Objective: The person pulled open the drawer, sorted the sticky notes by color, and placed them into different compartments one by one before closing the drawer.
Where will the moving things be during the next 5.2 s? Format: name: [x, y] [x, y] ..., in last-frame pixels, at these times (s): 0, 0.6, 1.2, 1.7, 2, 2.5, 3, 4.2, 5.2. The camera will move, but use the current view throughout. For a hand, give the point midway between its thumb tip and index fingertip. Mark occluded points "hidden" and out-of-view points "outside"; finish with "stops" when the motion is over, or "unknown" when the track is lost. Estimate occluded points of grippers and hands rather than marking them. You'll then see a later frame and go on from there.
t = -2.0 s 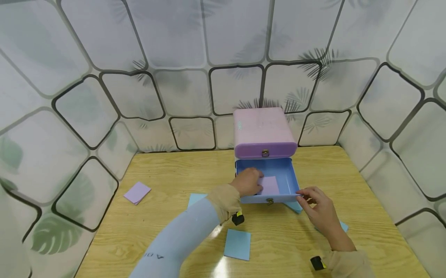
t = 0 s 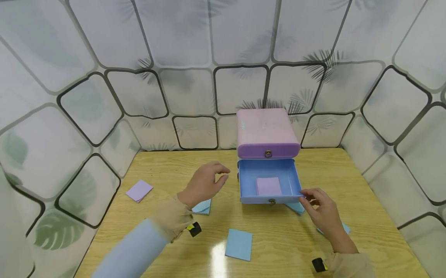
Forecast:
purple sticky note pad: [139, 191] [139, 191] [141, 189] [142, 188] [142, 189] [140, 190] [139, 189] [142, 190] [177, 180]
left hand: [229, 175] [191, 168] [154, 174] [142, 192] [141, 194] [141, 196] [139, 192] [135, 186] [171, 176]

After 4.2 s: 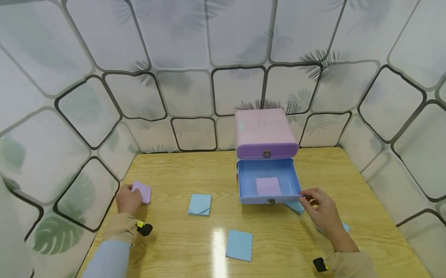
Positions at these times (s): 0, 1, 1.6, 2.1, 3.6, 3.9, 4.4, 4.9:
purple sticky note pad: [141, 192] [177, 181] [200, 182] [215, 183] [264, 178] [268, 180] [271, 181] [271, 184]
left hand: [134, 188] [170, 178] [192, 173] [205, 174] [254, 171] [258, 172] [261, 174] [260, 178]

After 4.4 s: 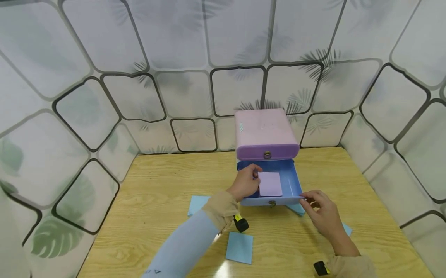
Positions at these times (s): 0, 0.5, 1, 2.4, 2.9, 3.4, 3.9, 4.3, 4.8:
blue plastic drawer: [270, 185] [270, 185] [270, 185] [269, 184] [269, 184] [270, 183] [269, 181] [268, 178] [267, 173]
left hand: [261, 175] [260, 179] [257, 184] [238, 205] [240, 205] [240, 202] [239, 197] [238, 190] [237, 182]
right hand: [300, 199] [300, 198] [300, 198] [303, 199] [303, 201] [304, 197] [303, 192] [300, 186] [297, 176]

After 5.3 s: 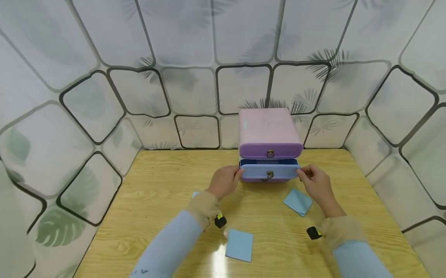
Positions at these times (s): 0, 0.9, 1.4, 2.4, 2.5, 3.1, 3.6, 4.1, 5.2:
left hand: [240, 174] [239, 169] [240, 168] [238, 172] [237, 175] [249, 180] [257, 180] [260, 182] [262, 181]
right hand: [298, 171] [295, 165] [294, 165] [297, 161] [300, 157] [293, 125] [277, 123] [274, 124] [273, 125]

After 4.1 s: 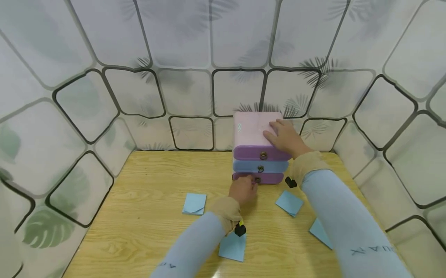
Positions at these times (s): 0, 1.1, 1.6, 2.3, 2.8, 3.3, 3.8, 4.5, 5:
purple plastic drawer: [259, 178] [258, 178] [258, 178] [258, 178] [258, 178] [258, 182] [260, 186] [261, 191] [260, 193]
left hand: [254, 183] [255, 182] [257, 181] [257, 185] [258, 186] [259, 195] [259, 200] [261, 211] [260, 216]

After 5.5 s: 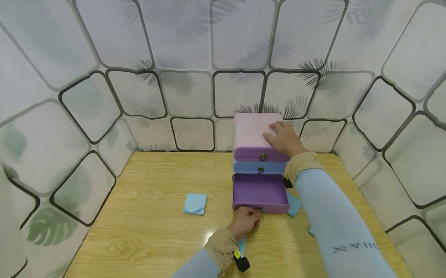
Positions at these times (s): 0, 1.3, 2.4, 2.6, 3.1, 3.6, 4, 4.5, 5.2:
left hand: [260, 216] [260, 217] [252, 212] [245, 208] [240, 202] stops
right hand: [267, 129] [267, 129] [289, 124] [298, 134] [297, 160] [293, 186] [292, 197] [292, 200] [293, 201]

